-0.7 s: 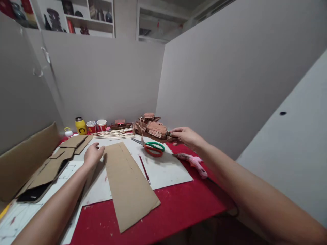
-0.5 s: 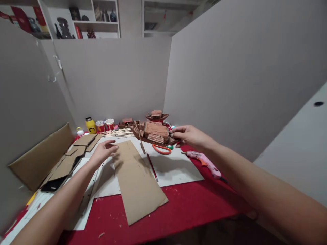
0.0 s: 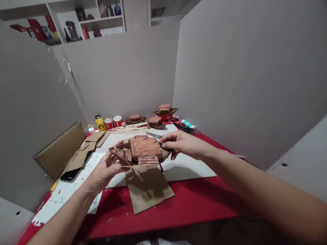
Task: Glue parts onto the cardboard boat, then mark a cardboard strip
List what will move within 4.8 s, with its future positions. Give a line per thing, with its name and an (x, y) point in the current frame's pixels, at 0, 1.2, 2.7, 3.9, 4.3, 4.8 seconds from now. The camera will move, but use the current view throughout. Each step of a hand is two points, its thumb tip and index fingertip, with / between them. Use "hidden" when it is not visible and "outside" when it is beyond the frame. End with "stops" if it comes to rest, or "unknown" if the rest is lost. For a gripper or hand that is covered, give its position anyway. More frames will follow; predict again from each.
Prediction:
brown cardboard model boat with oars: (142, 150) (123, 145) (139, 150) (146, 140) (152, 134) (188, 125)
left hand: (122, 164)/(123, 143) (110, 159)/(105, 145) (117, 162)/(117, 151) (117, 160)/(118, 165) (117, 160)/(118, 168) (122, 162)/(121, 169)
right hand: (160, 149)/(159, 148) (153, 147)/(151, 150) (154, 153)/(148, 143) (159, 145)/(157, 138) (161, 140)/(163, 130) (191, 128)/(199, 124)

